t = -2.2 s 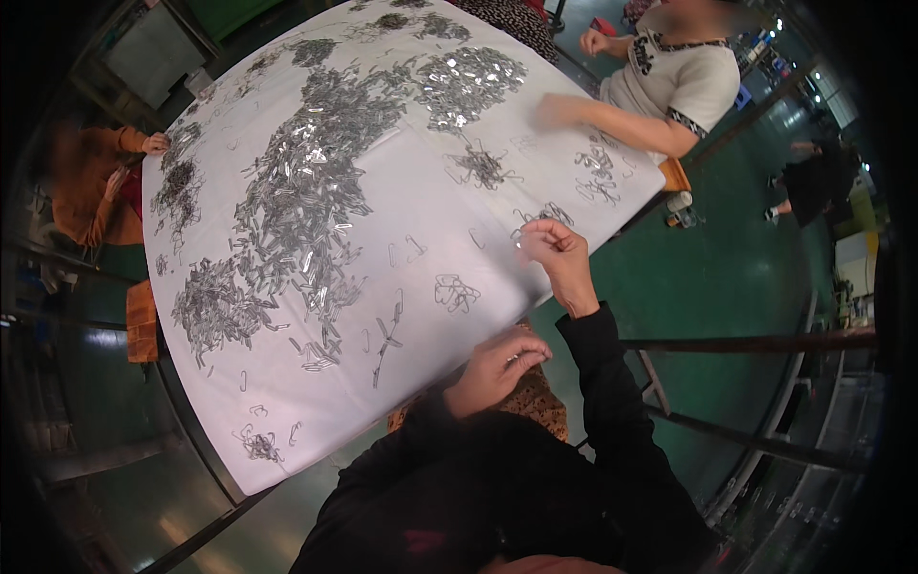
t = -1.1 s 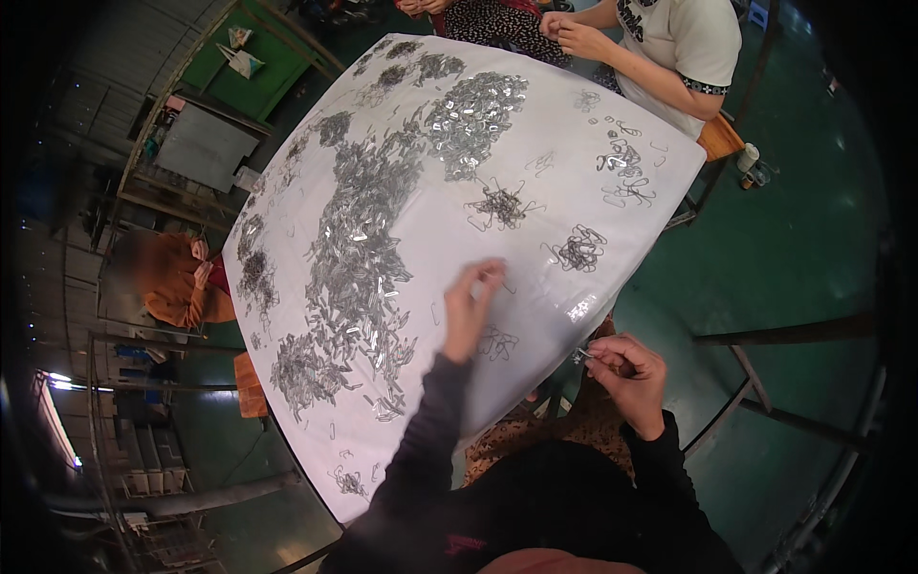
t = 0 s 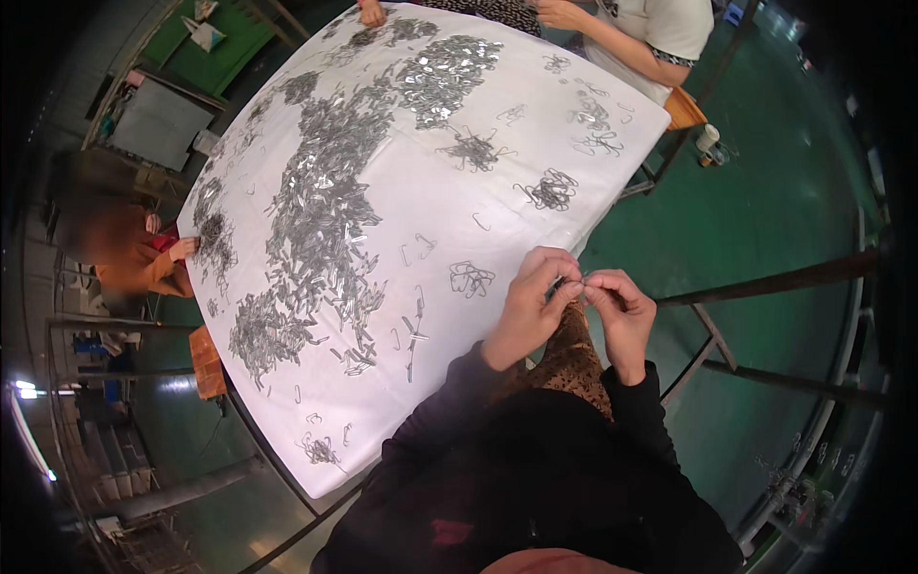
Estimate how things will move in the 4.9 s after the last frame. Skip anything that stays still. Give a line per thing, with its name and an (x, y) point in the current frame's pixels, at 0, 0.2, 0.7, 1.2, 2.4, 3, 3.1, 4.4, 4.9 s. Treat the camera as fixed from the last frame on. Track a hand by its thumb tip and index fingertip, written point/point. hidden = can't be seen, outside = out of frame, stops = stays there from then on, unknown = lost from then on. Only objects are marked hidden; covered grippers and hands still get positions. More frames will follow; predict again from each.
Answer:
long chain of wire hooks and square metal clips: (579, 284) (578, 278) (569, 292) hidden (573, 279) (560, 290) (559, 291) (578, 297) hidden
left hand: (574, 286)/(573, 277) (576, 279)/(573, 272) (564, 294)/(565, 286) (541, 309)/(538, 300) (566, 289)/(564, 277) (462, 157)/(453, 158) (458, 155)/(451, 155) (570, 300)/(570, 293) (563, 340)/(560, 332)
right hand: (586, 287)/(586, 280) (584, 288)/(585, 281) (539, 164)/(529, 159) (440, 125)/(438, 123) (587, 277)/(589, 269) (571, 302)/(569, 295) (570, 301)/(569, 293) (602, 285)/(600, 269) (464, 168)/(443, 154)

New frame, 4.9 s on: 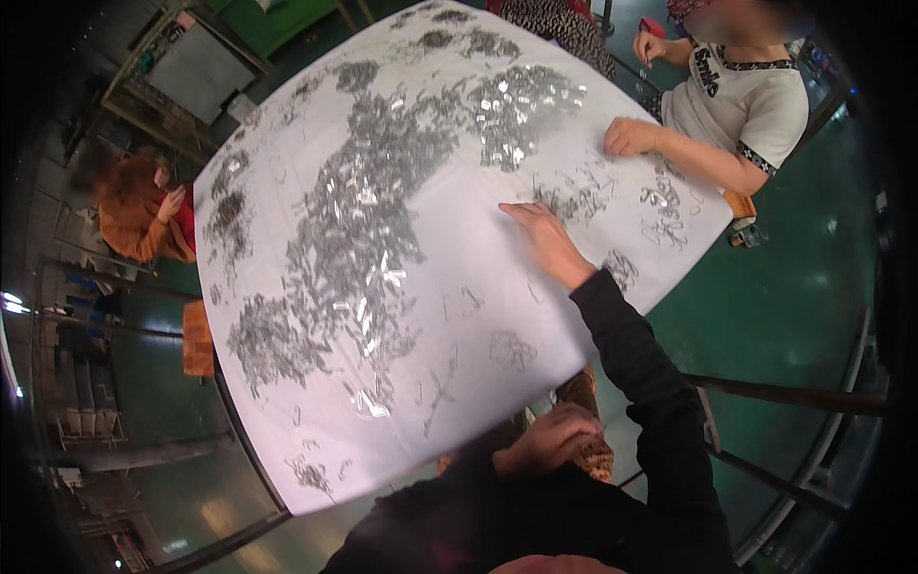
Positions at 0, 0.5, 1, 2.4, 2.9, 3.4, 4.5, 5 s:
long chain of wire hooks and square metal clips: hidden hidden hidden (596, 397) (594, 408) (591, 426) (616, 415) (594, 428)
square metal clip: hidden hidden hidden hidden hidden (495, 239) (495, 239) (520, 261)
left hand: (593, 440)/(593, 434) (582, 438)/(582, 428) (588, 432)/(590, 427) (519, 212)/(514, 211) (511, 219)/(513, 218) (575, 303)/(572, 296) (604, 413)/(609, 409) (561, 424)/(565, 420)
right hand: (527, 230)/(509, 208) (500, 203)/(494, 201) (513, 241)/(508, 234) (605, 400)/(608, 390) (610, 406)/(611, 401) (609, 420)/(608, 419) (645, 402)/(647, 387) (480, 230)/(474, 225)

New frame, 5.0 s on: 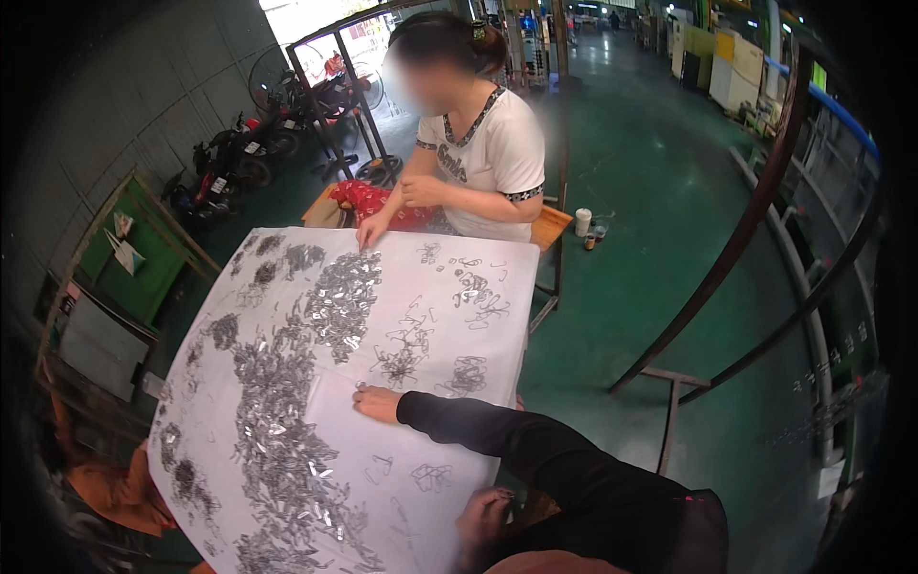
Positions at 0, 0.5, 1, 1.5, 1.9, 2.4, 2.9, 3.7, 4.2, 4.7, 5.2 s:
long chain of wire hooks and square metal clips: (516, 485) (514, 502) (513, 483) (512, 462) (513, 462) (514, 461) (516, 461) (496, 474) (502, 483) (507, 492) (512, 477)
square metal clip: (385, 416) (411, 419) hidden hidden hidden hidden hidden hidden hidden hidden hidden
square metal clip: (359, 385) (359, 385) (359, 385) (359, 385) (359, 385) (359, 385) (359, 385) (359, 385) (381, 395) (409, 407) (443, 422)
left hand: (506, 499)/(506, 494) (500, 493)/(503, 490) (507, 470)/(505, 466) (457, 444)/(448, 430) (391, 387)/(387, 390) (370, 387)/(367, 389) (507, 461)/(506, 454) (504, 470)/(504, 463) (504, 491)/(503, 485) (501, 492)/(502, 486) (507, 480)/(505, 475)
right hand: (366, 410)/(360, 409) (418, 416)/(407, 412) (521, 457)/(514, 452) (527, 461)/(520, 457) (511, 476)/(505, 470) (511, 464)/(504, 459) (525, 454)/(519, 447) (428, 386)/(417, 382) (371, 386)/(370, 386) (373, 403)/(373, 400) (455, 415)/(447, 411)

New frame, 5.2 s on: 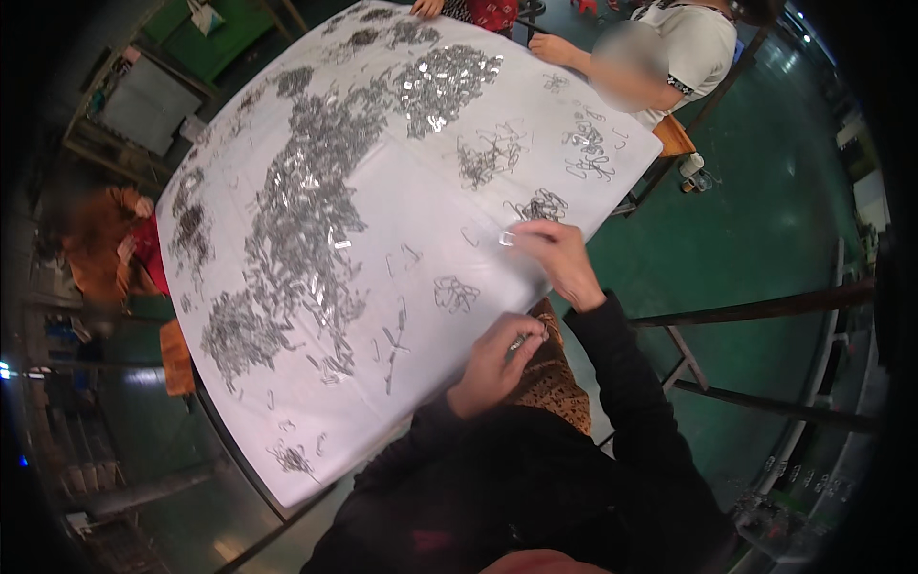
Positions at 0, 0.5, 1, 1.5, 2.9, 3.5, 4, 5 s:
long chain of wire hooks and square metal clips: (542, 337) (558, 305) (556, 298) (564, 294) (781, 432) (815, 451) (811, 428) hidden
square metal clip: (506, 238) (563, 301) (561, 292) (576, 286) hidden hidden hidden hidden
left hand: (535, 337)/(537, 330) (552, 321)/(551, 308) (461, 223)/(462, 215) (469, 242)/(467, 237) (638, 320)/(645, 316) (549, 296)/(553, 294) (550, 301)/(556, 299) (555, 305)/(560, 303)
right hand: (517, 240)/(510, 231) (571, 305)/(572, 298) (567, 303)/(569, 293) (584, 294)/(584, 283) (844, 413)/(855, 399) unknown

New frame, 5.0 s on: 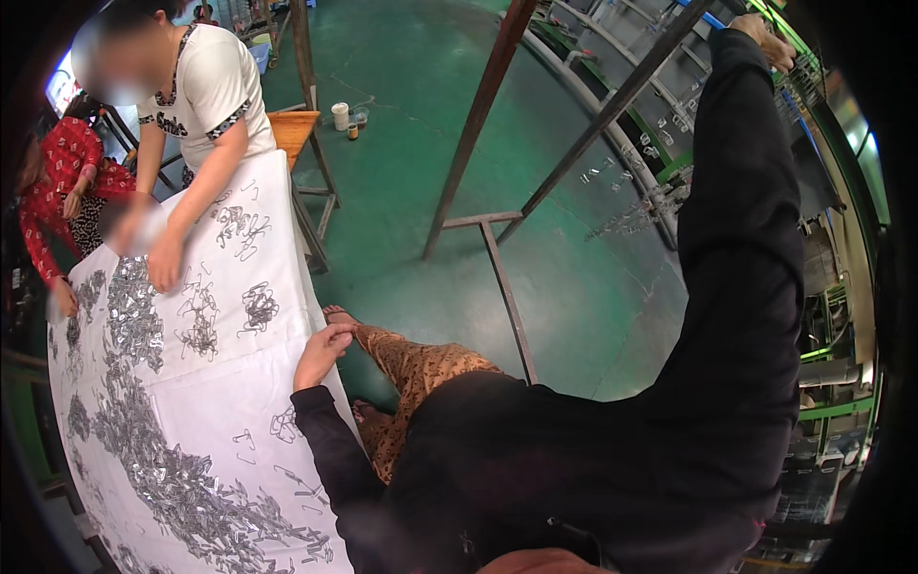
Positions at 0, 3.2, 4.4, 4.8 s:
short chain of wire hooks and narrow metal strips: hidden (315, 497) (246, 505) (206, 505)
left hand: (349, 337)/(351, 329) (290, 535)/(284, 534) (219, 501)/(215, 495) (159, 482)/(154, 472)
right hand: (757, 24)/(769, 35) (755, 376)/(724, 359) (367, 283)/(365, 304) (230, 397)/(210, 393)

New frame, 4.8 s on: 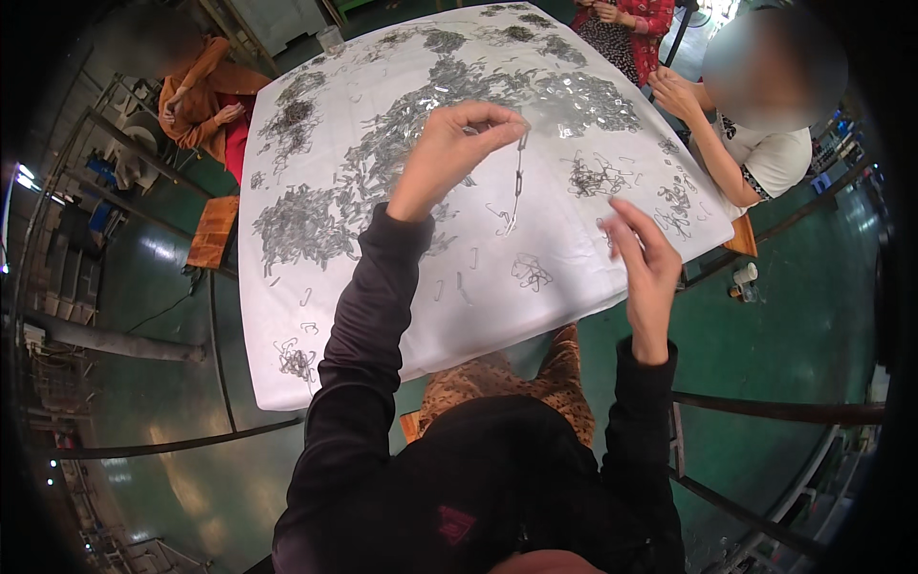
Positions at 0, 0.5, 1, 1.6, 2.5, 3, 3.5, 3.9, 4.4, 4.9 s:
short chain of wire hooks and narrow metal strips: (518, 184) (554, 219) (654, 320) (628, 353) (615, 334) (607, 329) hidden hidden hidden (574, 337)
narrow flat metal strip: hidden hidden hidden hidden (467, 296) (467, 296) (467, 296) (474, 286) (484, 274) (580, 332)
left hand: (517, 132)/(516, 127) (565, 167)/(564, 153) (458, 259)/(468, 257) (456, 258)/(469, 252) (614, 320)/(618, 317) (604, 326)/(605, 322) (553, 378)/(556, 374) (532, 379)/(529, 373) (530, 370)/(528, 366) (564, 348)/(563, 342)
right hand: (617, 225)/(612, 203) (571, 178)/(574, 174) (654, 319)/(661, 312) (631, 355)/(639, 344) (616, 339)/(621, 328) (605, 344)/(608, 332) (503, 290)/(504, 283) (488, 295)/(483, 289) (492, 289)/(487, 287) (583, 337)/(588, 311)

